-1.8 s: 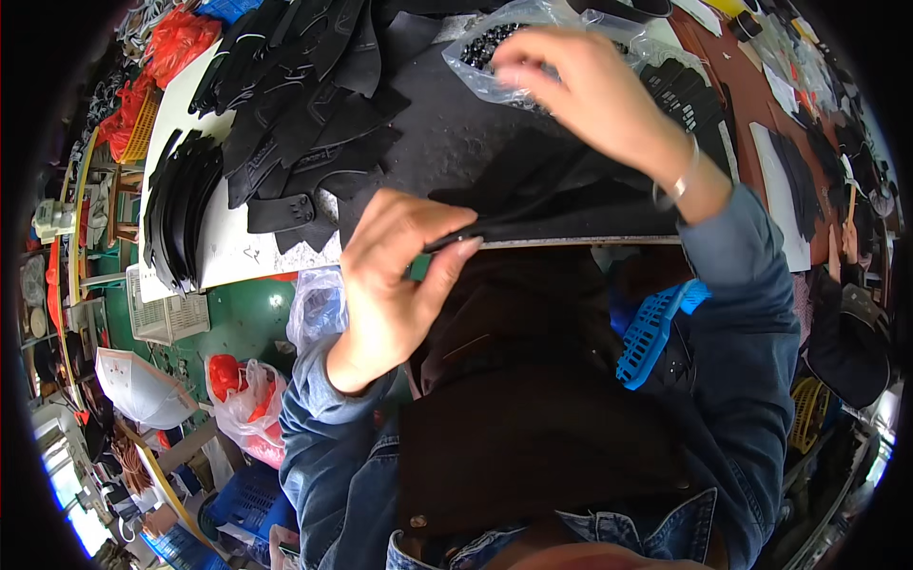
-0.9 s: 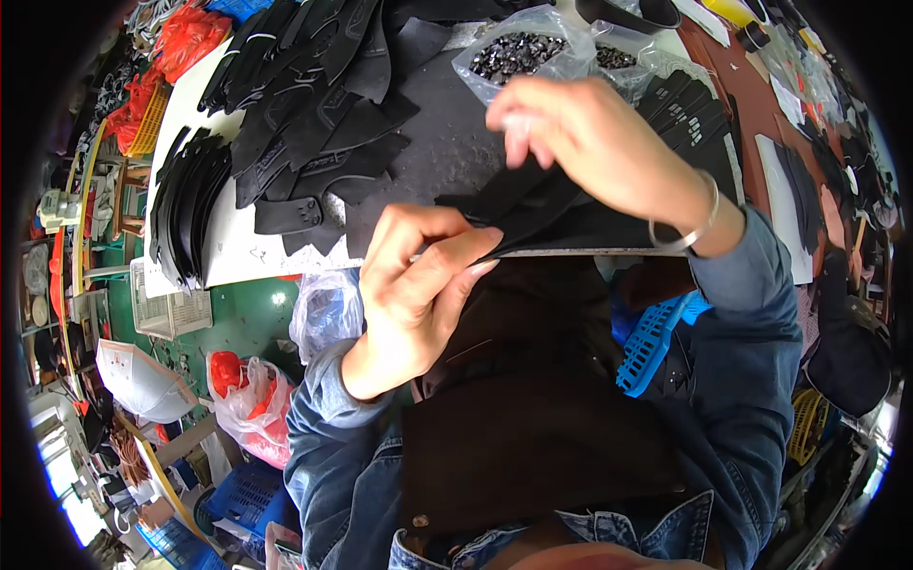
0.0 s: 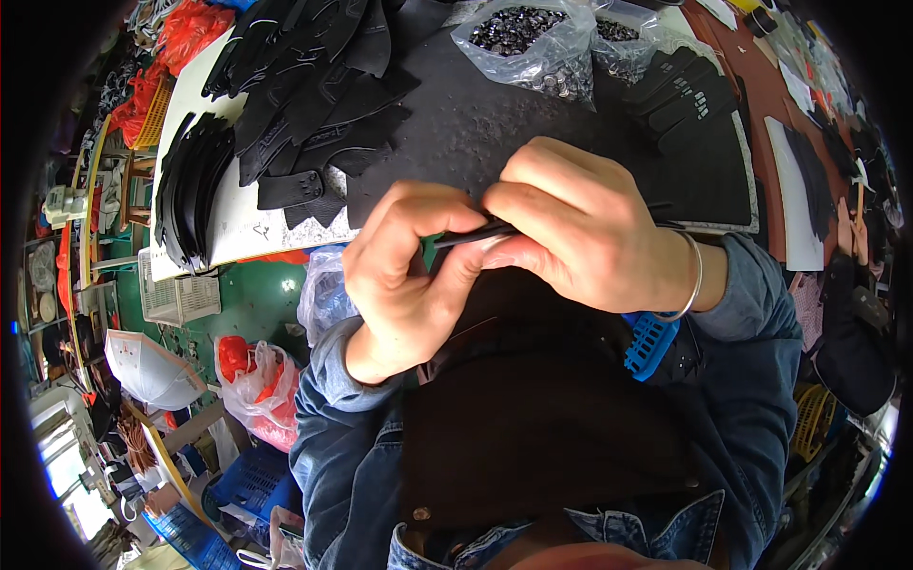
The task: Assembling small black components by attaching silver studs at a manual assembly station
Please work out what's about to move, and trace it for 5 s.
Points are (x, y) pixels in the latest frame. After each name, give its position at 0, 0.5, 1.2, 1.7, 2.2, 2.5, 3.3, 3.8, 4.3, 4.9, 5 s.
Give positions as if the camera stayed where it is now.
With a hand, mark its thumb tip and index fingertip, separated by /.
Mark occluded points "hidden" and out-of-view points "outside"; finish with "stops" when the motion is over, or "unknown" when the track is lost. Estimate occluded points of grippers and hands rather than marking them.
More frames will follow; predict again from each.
black leather sandal upper: (485, 232) (480, 233) (474, 223) (482, 228) (486, 209) (477, 200) (462, 237) (458, 256) (455, 260) (485, 271) (489, 269)
left hand: (495, 239)/(471, 223) (516, 235)/(499, 175) (470, 199)/(457, 194) (488, 232)/(454, 215) (492, 224)/(454, 204) (473, 213)/(440, 201) (468, 225)/(446, 213) (476, 248)/(458, 234) (487, 251)/(465, 235) (502, 272)/(484, 251) (504, 273)/(484, 251)
right hand: (479, 267)/(514, 220) (533, 231)/(555, 214) (572, 80)/(576, 74) (543, 175)/(571, 158) (523, 175)/(533, 141) (506, 151)/(521, 141) (517, 14)/(528, 15) (550, 137)/(561, 130) (516, 175)/(516, 173) (504, 247)/(509, 238) (504, 254)/(511, 239)

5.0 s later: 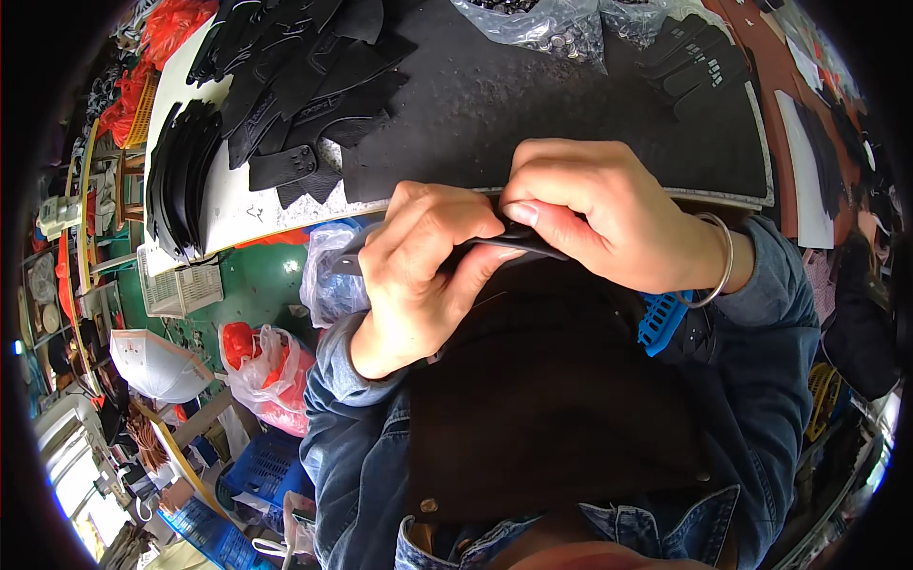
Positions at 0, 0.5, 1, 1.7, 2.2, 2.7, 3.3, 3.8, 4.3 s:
black leather sandal upper: (496, 242) (468, 233) (177, 156) (188, 194) (235, 207) (105, 273) hidden hidden hidden
black leather sandal upper: hidden hidden hidden hidden hidden hidden (341, 38) outside (510, 124)
left hand: (514, 247)/(491, 223) (461, 243)/(432, 221) (181, 123)/(170, 122) (360, 48)/(373, 16) (286, 228)/(250, 205) (102, 304)/(82, 287) (321, 71)/(292, 38) (374, 106)/(320, 75) (460, 219)/(446, 170)
right hand: (513, 227)/(521, 209) (474, 267)/(457, 204) (553, 140)/(525, 54) (723, 77)/(708, 49) (701, 57)/(672, 21) (700, 73)/(676, 39) (716, 89)/(706, 63) (703, 56)/(696, 41) (690, 33)/(684, 23)

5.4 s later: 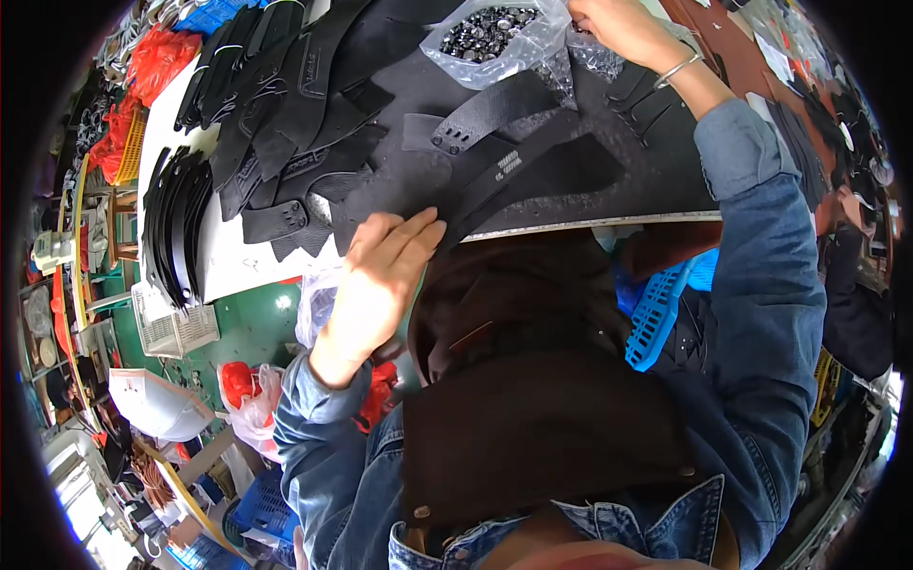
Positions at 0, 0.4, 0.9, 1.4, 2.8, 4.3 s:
black leather sandal upper: (478, 174) (484, 168) (483, 187) (458, 210) (475, 217) (449, 255)
narrow black leather strap: (506, 164) (505, 176) (507, 196) (465, 214) (488, 229) (472, 321)
left hand: (419, 256)/(436, 224) (419, 241)/(430, 207) (415, 260)/(427, 236) (436, 234)/(437, 208) (467, 254)/(448, 236) (443, 239)/(429, 228)
right hand: (584, 20)/(588, 22) (584, 24)/(586, 24) (590, 10)/(587, 12) (480, 220)/(491, 204) (457, 188)/(457, 181) (576, 27)/(574, 24)

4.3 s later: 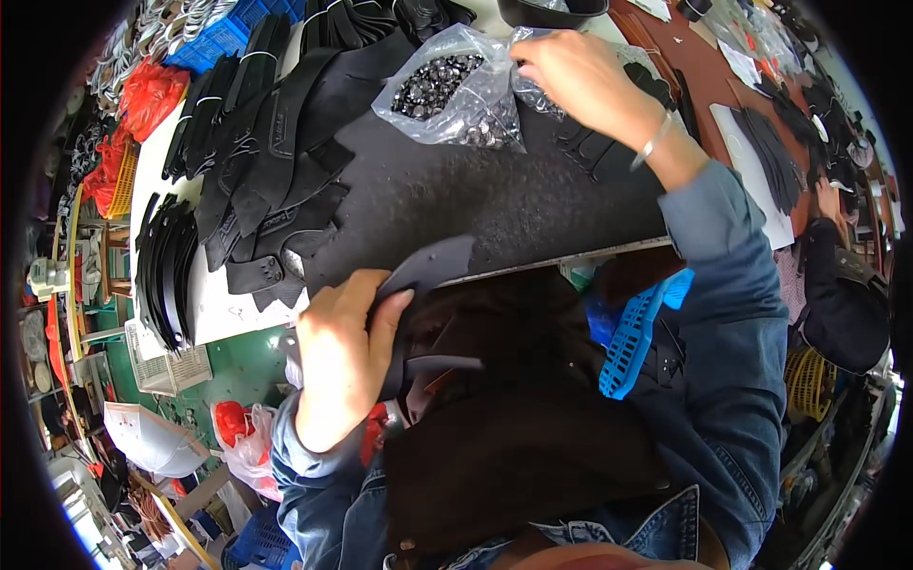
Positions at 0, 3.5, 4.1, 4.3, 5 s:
black leather sandal upper: (407, 306) (445, 314) (420, 317) (410, 329) (163, 267)
left hand: (399, 293)/(387, 283) (454, 325)/(424, 316) (441, 321)/(411, 308) (432, 314)/(407, 303) (185, 195)/(172, 187)
right hand: (522, 68)/(521, 65) (412, 295)/(441, 290) (432, 338)/(430, 291) (429, 339)/(427, 292) (497, 225)/(453, 168)

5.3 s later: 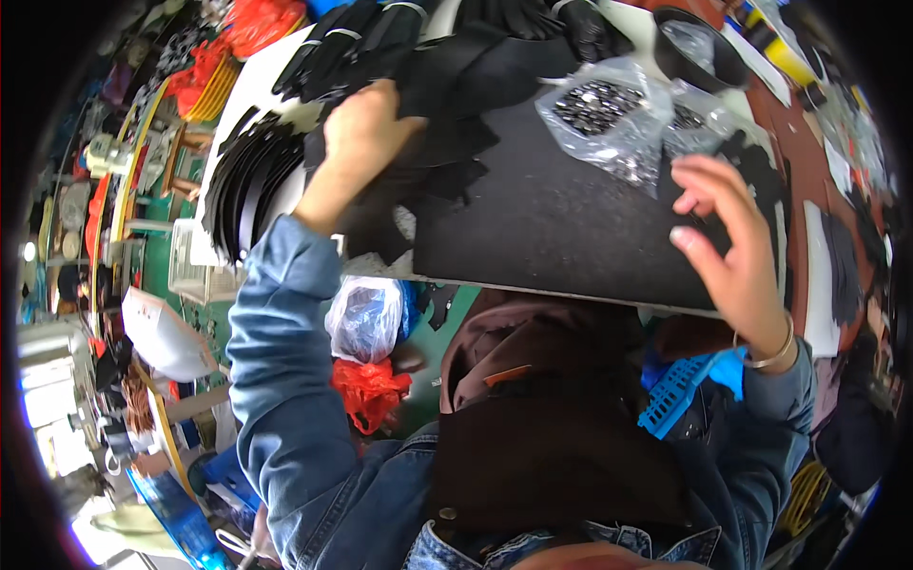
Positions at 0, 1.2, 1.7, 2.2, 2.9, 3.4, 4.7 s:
black leather sandal upper: (428, 93) (558, 242) (564, 234) (579, 253) (550, 292) (587, 269) (584, 303)
narrow black leather strap: hidden (563, 262) (584, 252) (593, 269) (539, 294) (612, 288) (585, 298)
left hand: (422, 118)/(389, 105) (486, 294)/(508, 271) (486, 302)/(516, 270) (499, 306)/(514, 282) (536, 299)/(555, 267) (545, 311)/(548, 287) (564, 308)/(571, 283)
right hand: (685, 231)/(685, 181) (620, 236)/(592, 225) (680, 115)/(679, 105) (696, 95)/(694, 88) (569, 292)/(588, 282) (620, 96)/(620, 90) (573, 257)/(566, 249)

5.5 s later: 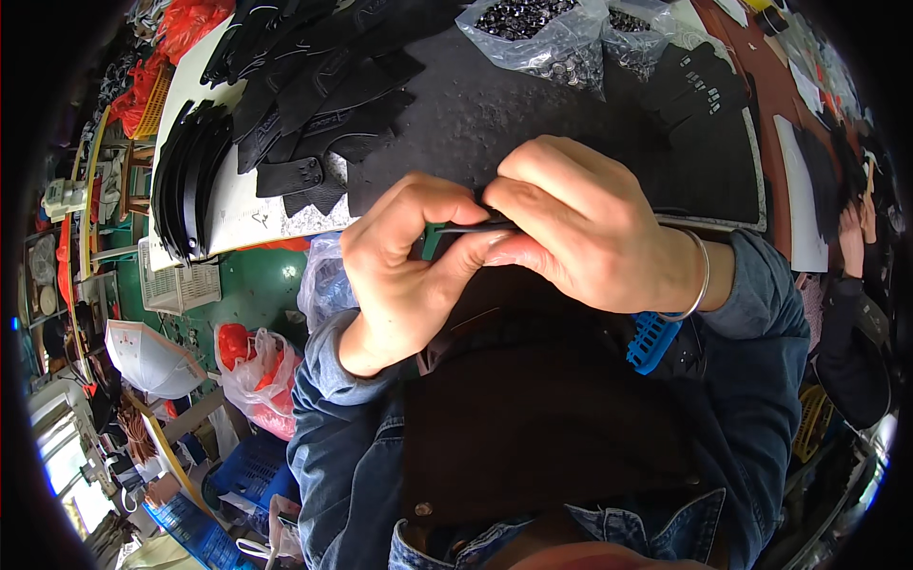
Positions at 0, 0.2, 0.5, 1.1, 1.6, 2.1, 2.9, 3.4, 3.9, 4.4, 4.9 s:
black leather sandal upper: (482, 224) (487, 218) (469, 203) (492, 228) (491, 231) (489, 217) (477, 221) (462, 237) (457, 232) (495, 248) (471, 257)
narrow black leather strap: hidden hidden hidden (505, 280) (507, 283) (514, 267) (515, 242) (487, 301) hidden hidden hidden
left hand: (503, 236)/(471, 215) (502, 227)/(471, 212) (452, 210)/(416, 195) (475, 215)/(462, 201) (478, 218)/(463, 211) (477, 204)/(459, 198) (485, 236)/(456, 222) (475, 205)/(445, 192) (470, 215)/(443, 195) (498, 253)/(481, 233) (508, 259)/(478, 235)
right hand: (491, 260)/(514, 216) (487, 254)/(515, 214) (504, 223)/(531, 196) (614, 29)/(602, 14) (621, 17)/(616, 8) (534, 170)/(535, 152) (545, 189)/(568, 177) (505, 51)/(511, 43) (512, 25)/(515, 20) (490, 217)/(504, 213) (492, 281)/(500, 227)

